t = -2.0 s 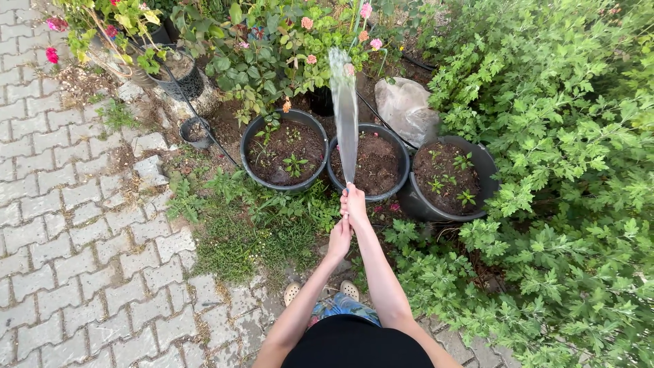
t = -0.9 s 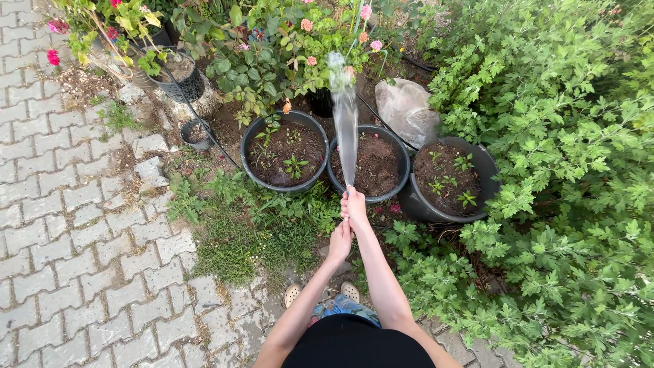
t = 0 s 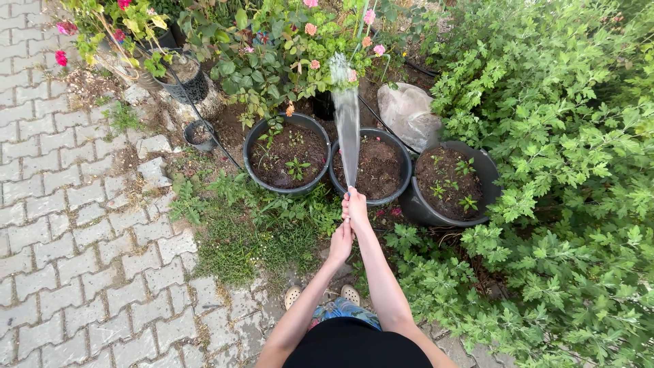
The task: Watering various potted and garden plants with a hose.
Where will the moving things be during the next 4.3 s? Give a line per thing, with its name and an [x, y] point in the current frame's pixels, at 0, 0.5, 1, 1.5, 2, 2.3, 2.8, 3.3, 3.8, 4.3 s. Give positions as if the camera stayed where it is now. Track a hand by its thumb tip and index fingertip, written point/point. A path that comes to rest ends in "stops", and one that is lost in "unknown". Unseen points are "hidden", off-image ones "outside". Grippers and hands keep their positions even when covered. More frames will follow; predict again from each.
blue garden hose: [349, 219] [350, 218] [349, 218] [350, 218] [351, 218] [352, 219] [352, 219] [349, 223] [321, 247] [252, 308]
left hand: [347, 218]/[353, 232] [347, 218]/[353, 232] [347, 218]/[353, 232] [347, 218]/[353, 233] [348, 218]/[354, 233] [349, 218]/[355, 234] [349, 219]/[355, 234] [346, 222]/[352, 237] [316, 246]/[325, 256] [237, 284]/[245, 290]
right hand: [350, 186]/[348, 198] [351, 186]/[348, 198] [350, 186]/[348, 198] [351, 186]/[348, 199] [351, 186]/[348, 199] [352, 187]/[349, 199] [353, 187]/[350, 199] [350, 190]/[347, 202] [313, 213]/[313, 226] [240, 245]/[238, 259]

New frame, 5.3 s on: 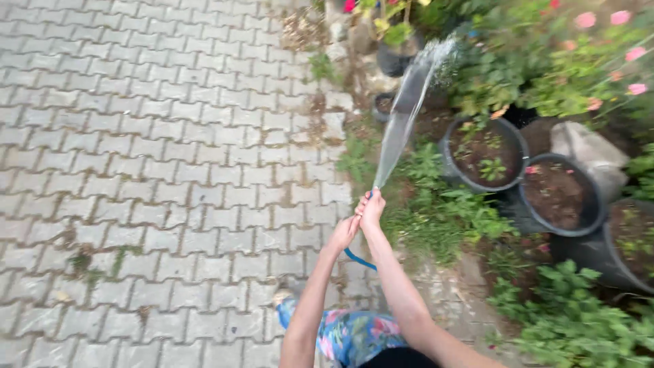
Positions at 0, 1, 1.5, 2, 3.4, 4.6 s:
blue garden hose: [357, 259] [307, 202] [249, 145] [243, 86] [324, 75] [348, 128]
left hand: [360, 218]/[359, 225] [284, 165]/[279, 176] [228, 103]/[225, 117] [220, 62]/[216, 72] [314, 57]/[304, 66] [331, 105]/[323, 119]
right hand: [379, 188]/[370, 198] [317, 160]/[306, 160] [266, 111]/[255, 111] [246, 62]/[238, 61] [337, 53]/[329, 54] [355, 95]/[346, 97]

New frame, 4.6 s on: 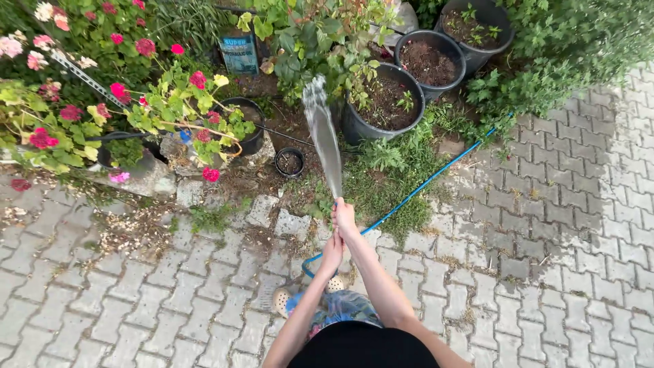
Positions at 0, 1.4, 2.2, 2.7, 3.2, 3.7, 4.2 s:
left hand: [337, 229]/[344, 244] [336, 235]/[343, 255] [327, 238]/[335, 256] stops
right hand: [337, 199]/[334, 209] [335, 208]/[333, 219] [327, 210]/[325, 221] stops

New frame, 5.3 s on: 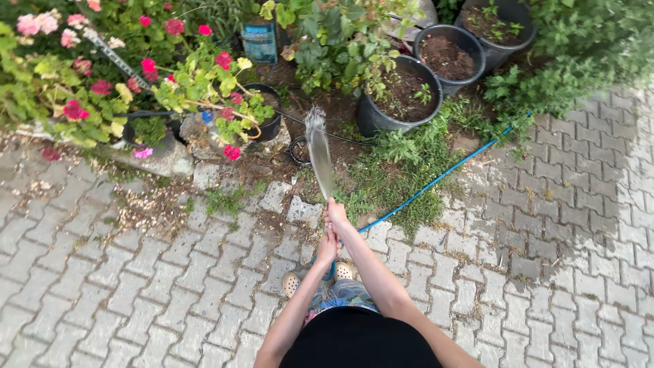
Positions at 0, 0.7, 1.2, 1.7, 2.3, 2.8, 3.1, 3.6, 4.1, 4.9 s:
blue garden hose: [380, 220] [377, 214] [372, 218] [378, 234] [334, 240] [325, 217] [327, 219] [327, 226] [330, 226] [288, 222]
left hand: [329, 223]/[338, 240] [330, 222]/[337, 241] [322, 224]/[329, 242] [325, 225]/[336, 244] [329, 192]/[339, 207] [320, 156]/[331, 166] [319, 165]/[331, 173] [319, 172]/[328, 177] [323, 174]/[334, 187] [282, 169]/[291, 175]
right hand: [328, 198]/[326, 208] [331, 197]/[328, 208] [322, 200]/[321, 209] [322, 200]/[322, 210] [324, 166]/[324, 176] [325, 152]/[319, 163] [325, 161]/[318, 172] [324, 167]/[318, 179] [329, 172]/[324, 183] [291, 162]/[285, 174]

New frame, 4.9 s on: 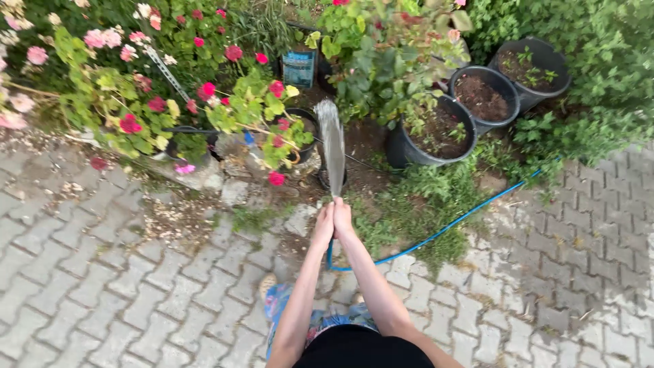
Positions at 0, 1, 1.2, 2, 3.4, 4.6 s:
blue garden hose: [330, 256] [306, 231] stops
left hand: [330, 202]/[336, 207] [311, 181]/[320, 186] [309, 179]/[319, 184] [309, 178]/[319, 184] [305, 178]/[316, 183] [314, 182]/[323, 187]
right hand: [337, 195]/[330, 206] [319, 176]/[312, 186] [318, 174]/[311, 184] [319, 173]/[311, 183] [314, 172]/[307, 182] [323, 177]/[316, 186]

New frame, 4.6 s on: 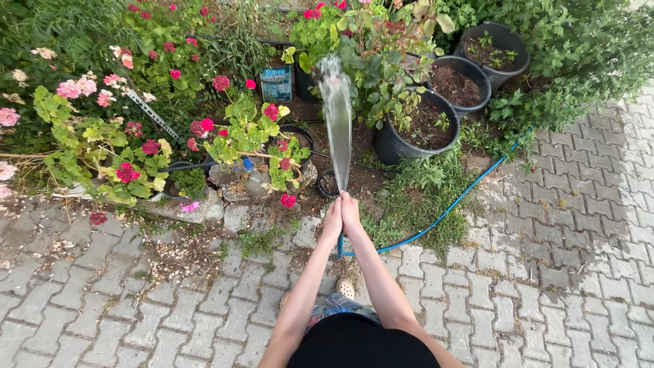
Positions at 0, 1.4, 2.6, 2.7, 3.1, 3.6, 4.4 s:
blue garden hose: [340, 247] [339, 247] [336, 251] [336, 252] [335, 252] [331, 256] [380, 267]
left hand: [338, 198]/[345, 201] [336, 198]/[345, 202] [324, 202]/[333, 205] [324, 203]/[333, 206] [321, 204]/[330, 207] [320, 212]/[328, 214] [351, 277]/[358, 278]
right hand: [343, 191]/[338, 201] [342, 192]/[335, 201] [329, 195]/[325, 207] [327, 195]/[324, 207] [325, 197]/[322, 209] [325, 204]/[321, 215] [353, 268]/[350, 279]

